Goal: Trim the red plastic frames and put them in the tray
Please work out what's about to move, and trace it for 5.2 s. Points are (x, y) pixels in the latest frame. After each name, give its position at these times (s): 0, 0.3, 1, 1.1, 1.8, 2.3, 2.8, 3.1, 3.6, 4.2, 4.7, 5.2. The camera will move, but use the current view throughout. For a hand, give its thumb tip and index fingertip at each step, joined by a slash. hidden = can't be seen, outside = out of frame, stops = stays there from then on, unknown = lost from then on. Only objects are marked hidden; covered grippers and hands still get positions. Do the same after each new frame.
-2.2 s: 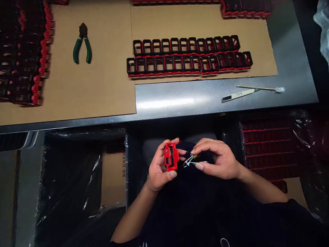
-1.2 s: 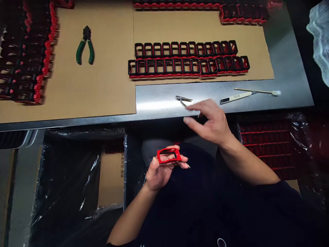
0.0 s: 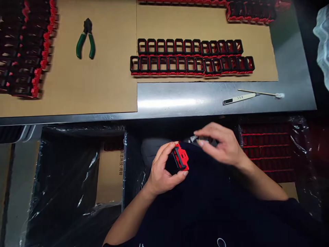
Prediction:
red and black plastic frame: (180, 158) (187, 157) (186, 158) (186, 158) (186, 157) (185, 157) (185, 158) (174, 158) (168, 165) (179, 158) stops
metal nail clipper: (194, 140) (202, 159) (200, 161) (199, 161) (199, 160) (198, 161) (197, 162) (195, 142) (174, 94) stops
left hand: (185, 170)/(175, 143) (190, 169)/(185, 141) (189, 169)/(184, 141) (189, 168)/(184, 142) (188, 167)/(184, 141) (190, 169)/(185, 142) (190, 169)/(182, 142) (183, 169)/(169, 147) (182, 175)/(161, 158) (187, 175)/(169, 140) (186, 173)/(172, 143) (186, 172)/(171, 143)
right hand: (199, 140)/(193, 135) (199, 169)/(198, 169) (197, 171)/(197, 170) (197, 171)/(196, 170) (197, 170)/(195, 168) (197, 169)/(194, 168) (197, 168)/(195, 168) (197, 146)/(198, 146) (176, 102)/(178, 98) (191, 165)/(178, 154) (186, 164)/(174, 156) (185, 165)/(173, 154)

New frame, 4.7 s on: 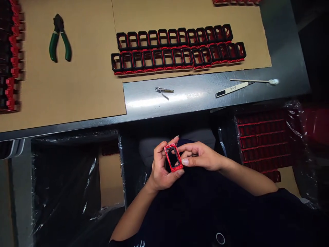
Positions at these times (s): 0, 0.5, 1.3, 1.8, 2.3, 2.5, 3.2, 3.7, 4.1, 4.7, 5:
red and black plastic frame: (173, 158) (174, 157) (175, 153) (165, 154) (97, 165) (98, 165) (99, 158) hidden hidden hidden hidden
left hand: (183, 172)/(167, 143) (184, 170)/(166, 144) (183, 169)/(169, 141) (168, 168)/(162, 145) (94, 161)/(92, 163) (100, 160)/(98, 163) (98, 154)/(97, 157) unknown
right hand: (182, 163)/(170, 156) (182, 165)/(169, 154) (179, 163)/(175, 151) (171, 161)/(166, 156) (169, 143)/(174, 139) (169, 142)/(175, 139) (154, 140)/(161, 138) (214, 66)/(214, 69) (232, 21)/(228, 17) (220, 66)/(226, 49) (222, 69)/(224, 55)

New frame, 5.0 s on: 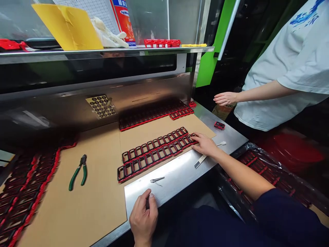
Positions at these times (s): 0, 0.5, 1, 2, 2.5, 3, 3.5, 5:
red and black plastic frame: (220, 126) (220, 126) (214, 146) (192, 228) outside (196, 241) (189, 244) (81, 193)
left hand: (151, 196)/(153, 190) (148, 193)/(146, 189) (164, 205)/(157, 195) (184, 239)/(185, 240) outside/(187, 241) outside/(191, 234) outside/(178, 230) (92, 192)/(83, 192)
right hand: (193, 146)/(190, 138) (196, 143)/(193, 136) (203, 151)/(198, 142) outside/(183, 215) outside/(179, 230) (197, 233)/outside outside (190, 232)/(184, 233)

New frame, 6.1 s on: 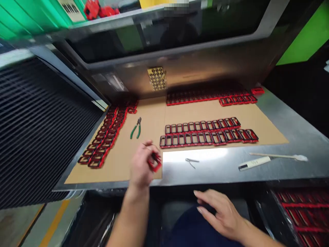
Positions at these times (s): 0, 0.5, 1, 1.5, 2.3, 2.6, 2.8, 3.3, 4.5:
red and black plastic frame: (155, 162) (209, 219) (210, 229) (215, 237) (210, 235) (210, 239) (211, 239) (212, 238) (201, 232)
left hand: (151, 144)/(152, 141) (208, 226)/(203, 199) (214, 246)/(207, 204) (215, 246)/(206, 206) outside/(203, 211) outside/(206, 215) outside/(207, 216) outside/(201, 230) outside/(193, 212)
right hand: (201, 207)/(194, 196) outside/(215, 238) outside (222, 231)/(219, 242) outside outside outside/(213, 245) outside/(210, 234) (195, 172)/(196, 163)

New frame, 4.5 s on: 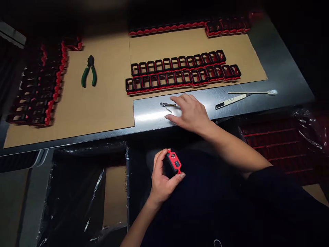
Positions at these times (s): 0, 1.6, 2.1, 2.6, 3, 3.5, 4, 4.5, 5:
metal nail clipper: (169, 106) (189, 158) (180, 175) (180, 171) (189, 166) (197, 158) (193, 166) stops
red and black plastic frame: (174, 162) (169, 161) (177, 162) (178, 161) (183, 163) (181, 165) (182, 165) stops
left hand: (182, 172)/(168, 150) (169, 164)/(173, 154) (173, 153)/(180, 165) unknown
right hand: (169, 117)/(171, 108) (194, 162)/(196, 159) (185, 184)/(187, 178) (187, 176)/(186, 172) (196, 166)/(194, 165) (202, 161)/(200, 160) (193, 176)/(193, 174) stops

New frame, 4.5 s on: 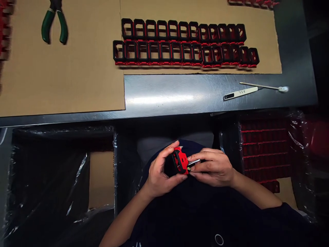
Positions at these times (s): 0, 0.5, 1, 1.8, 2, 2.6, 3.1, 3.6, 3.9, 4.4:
metal nail clipper: (194, 163) (194, 162) (195, 162) (184, 156) (186, 114) (184, 95) stops
red and black plastic frame: (180, 161) (181, 159) (182, 159) (172, 163) (162, 166) (169, 169) (176, 171) (179, 171) (179, 172) (175, 174)
left hand: (185, 175)/(174, 147) (186, 174)/(176, 146) (187, 174)/(179, 145) (180, 177)/(167, 149) (173, 182)/(152, 156) (181, 177)/(160, 165) (184, 178)/(172, 171) (186, 182)/(176, 168) (186, 183)/(175, 167) (185, 184)/(171, 165)
right hand: (191, 172)/(192, 172) (192, 171)/(192, 172) (193, 171)/(191, 171) (190, 162)/(187, 163) (189, 122)/(189, 117) (180, 165)/(171, 160) (178, 166)/(174, 168) (184, 169)/(180, 173) (188, 171)/(176, 172) (188, 160)/(175, 156)

